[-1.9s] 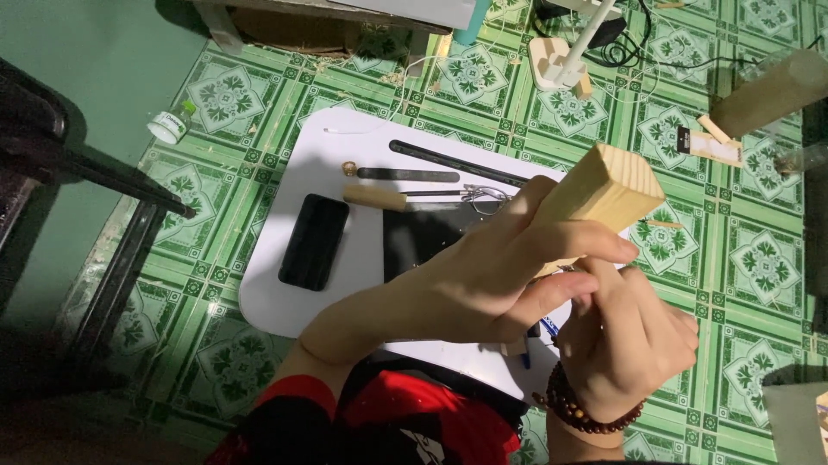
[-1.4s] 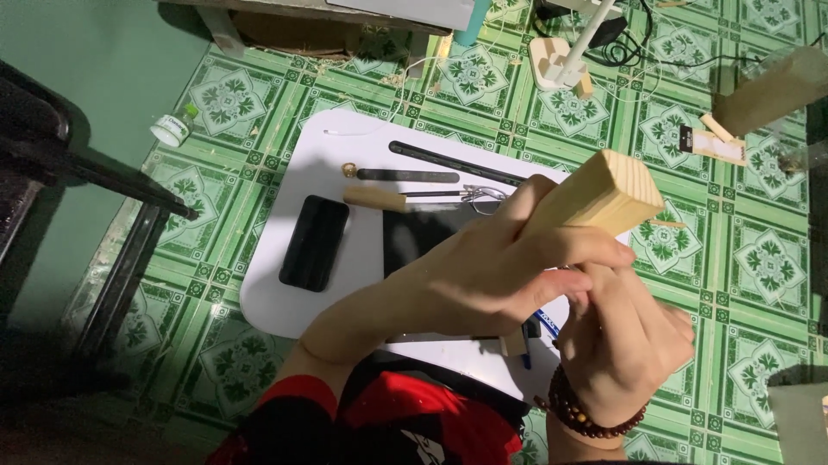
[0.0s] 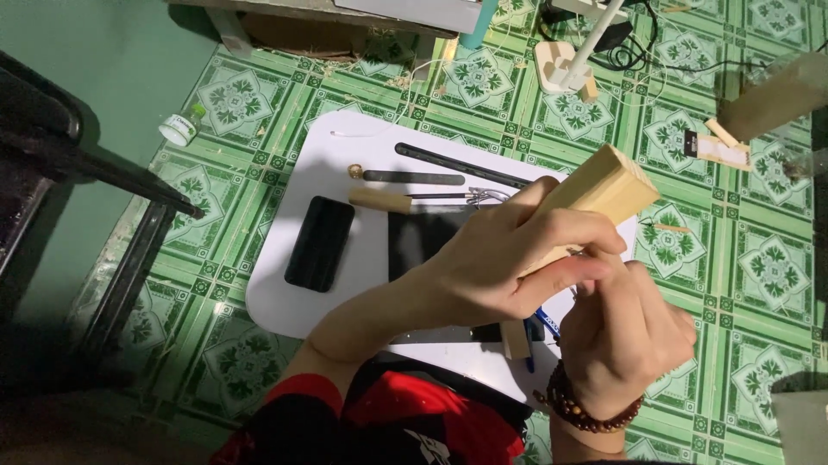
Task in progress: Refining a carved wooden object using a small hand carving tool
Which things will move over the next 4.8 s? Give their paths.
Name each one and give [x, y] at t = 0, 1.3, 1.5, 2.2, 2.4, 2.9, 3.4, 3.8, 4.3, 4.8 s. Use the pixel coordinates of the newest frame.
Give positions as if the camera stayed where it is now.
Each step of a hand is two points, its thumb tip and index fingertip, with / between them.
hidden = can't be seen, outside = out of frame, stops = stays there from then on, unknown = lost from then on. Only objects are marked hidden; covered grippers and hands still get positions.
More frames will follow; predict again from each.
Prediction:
small metal carving tool: hidden [576, 295] [576, 288] [574, 267] hidden hidden hidden hidden [578, 277] [579, 278]
left hand: [598, 271]/[604, 235] [600, 274]/[609, 244] [599, 274]/[607, 243] [609, 276]/[623, 240] [606, 279]/[622, 246] [603, 272]/[609, 241] [608, 268]/[626, 248] [607, 273]/[614, 250] [612, 305]/[620, 250] [606, 280]/[625, 260]
right hand: [593, 259]/[585, 253] [578, 262]/[579, 249] [588, 264]/[581, 253] [582, 272]/[580, 253] [582, 268]/[582, 242] [589, 263]/[585, 255] [587, 267]/[582, 258] [596, 268]/[584, 276] [591, 269]/[587, 249] [595, 265]/[590, 264]

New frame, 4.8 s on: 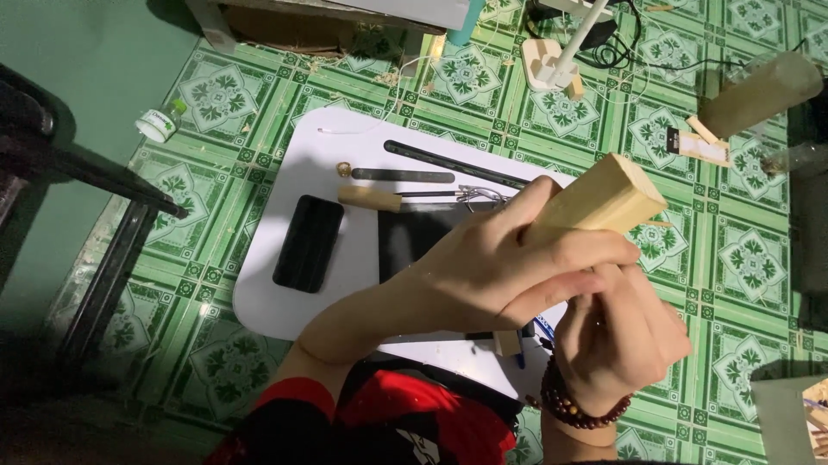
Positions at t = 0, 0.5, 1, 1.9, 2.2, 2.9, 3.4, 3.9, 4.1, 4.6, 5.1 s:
pale carved wooden block: [587, 220] [582, 208] [588, 218] [580, 210] [585, 209] [584, 210] [577, 202] [584, 201] [590, 206] [592, 210] [584, 202]
small metal carving tool: [574, 275] [574, 276] [579, 276] [564, 278] [558, 277] [562, 269] [560, 264] [573, 266] [576, 265] [568, 267] [566, 259]
left hand: [601, 278]/[621, 257] [553, 281]/[632, 232] [564, 291]/[636, 244] [603, 291]/[628, 226] [591, 301]/[637, 232] [592, 293]/[623, 232] [601, 275]/[611, 213] [596, 279]/[624, 223] [595, 285]/[627, 232] [600, 286]/[617, 233] [593, 283]/[621, 226]
right hand: [590, 263]/[585, 261] [575, 274]/[578, 260] [574, 269]/[581, 255] [575, 286]/[571, 260] [570, 273]/[573, 258] [576, 265]/[575, 250] [573, 265]/[571, 254] [588, 273]/[581, 254] [586, 265]/[586, 256] [583, 271]/[579, 256] [587, 258]/[577, 253]

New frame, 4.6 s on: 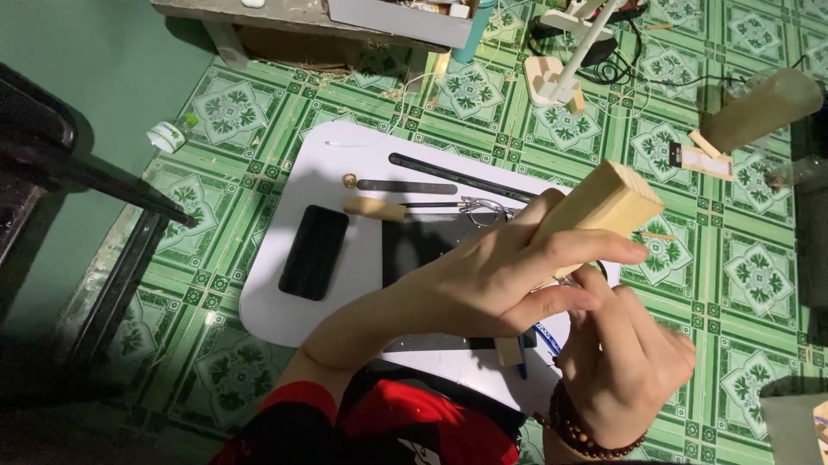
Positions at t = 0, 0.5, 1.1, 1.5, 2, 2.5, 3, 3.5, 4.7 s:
pale carved wooden block: [590, 225] [582, 217] [578, 221] [577, 227] [580, 219] [582, 216] [583, 218] [578, 222] [573, 216]
left hand: [600, 300]/[614, 248] [593, 297]/[618, 241] [590, 293]/[610, 252] [594, 303]/[613, 254] [594, 290]/[611, 247] [591, 286]/[608, 250] [592, 293]/[606, 257] [589, 290]/[603, 250] [593, 280]/[604, 236]
right hand: [584, 284]/[579, 270] [586, 272]/[577, 267] [592, 278]/[588, 259] [581, 294]/[579, 273] [589, 275]/[584, 257] [587, 284]/[580, 257] [596, 264]/[589, 254] [583, 269]/[584, 255] [577, 269]/[575, 256]

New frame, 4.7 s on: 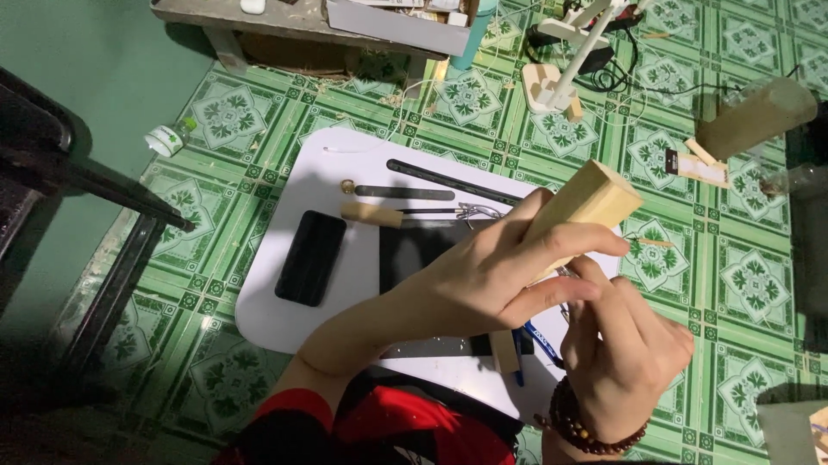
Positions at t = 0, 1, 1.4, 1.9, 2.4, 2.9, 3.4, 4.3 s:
small metal carving tool: [565, 273] [570, 278] [562, 281] [569, 280] [575, 279] [577, 282] [616, 270] [566, 277]
left hand: [594, 285]/[606, 241] [599, 301]/[613, 256] [592, 306]/[614, 250] [598, 307]/[617, 263] [606, 305]/[611, 257] [601, 308]/[622, 255] [555, 261]/[627, 226] [581, 298]/[628, 247]
right hand: [579, 274]/[576, 261] [587, 291]/[588, 268] [583, 291]/[579, 269] [585, 294]/[584, 264] [597, 286]/[589, 266] [583, 289]/[580, 267] [590, 277]/[601, 250] [582, 279]/[576, 270]

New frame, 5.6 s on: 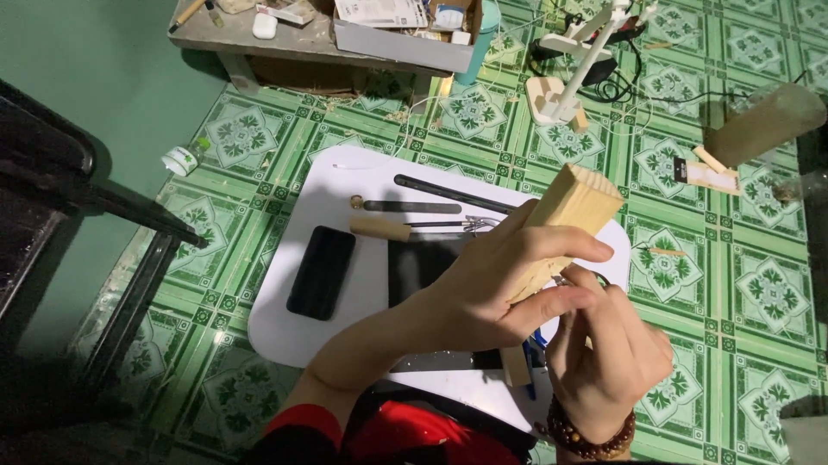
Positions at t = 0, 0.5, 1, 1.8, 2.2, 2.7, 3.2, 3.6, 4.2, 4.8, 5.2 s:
small metal carving tool: [561, 280] [560, 283] [558, 285] [557, 281] [557, 284] [564, 278] [557, 282] [556, 288] [556, 283] [587, 303] [638, 344]
left hand: [587, 300]/[589, 252] [587, 298]/[587, 261] [586, 314]/[600, 259] [583, 309]/[587, 261] [583, 310]/[592, 257] [584, 301]/[585, 263] [582, 305]/[586, 252] [573, 310]/[579, 264] [579, 304]/[586, 271] [570, 322]/[600, 244] [554, 300]/[581, 219]
right hand: [576, 281]/[573, 271] [582, 275]/[578, 263] [585, 282]/[575, 270] [578, 279]/[571, 267] [576, 277]/[568, 267] [586, 272]/[576, 268] [577, 271]/[571, 264] [566, 279]/[562, 277] [574, 271]/[566, 275] [579, 291]/[586, 270] [584, 294]/[630, 278]

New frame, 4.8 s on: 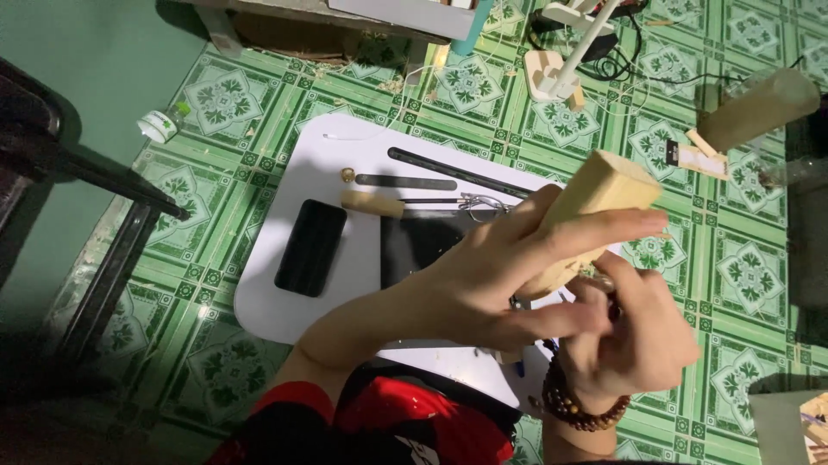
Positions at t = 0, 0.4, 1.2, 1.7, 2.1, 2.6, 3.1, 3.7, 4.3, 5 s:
pale carved wooden block: [585, 222] [590, 227] [593, 235] [573, 272] [566, 278] [592, 264] [595, 265] [613, 248] [603, 224] [596, 227]
small metal carving tool: [605, 289] [657, 331] [648, 341] [630, 356] [699, 297] [694, 344] [705, 337] [713, 317] [645, 254] [637, 253]
left hand: [596, 307]/[637, 227] [574, 285]/[617, 201] [579, 301]/[611, 186] [569, 300]/[616, 233] [565, 304]/[575, 275] [582, 299]/[614, 246] [598, 294]/[618, 242] [604, 288]/[617, 210] [589, 272]/[606, 167] [586, 276]/[611, 180]
right hand: [598, 277]/[605, 256] [603, 280]/[654, 265] [596, 285]/[626, 267] [606, 273]/[619, 271] [647, 234]/[692, 216] [619, 281]/[651, 240] [642, 274]/[669, 223] [642, 259]/[672, 210] [643, 259]/[628, 235] [625, 253]/[623, 233]

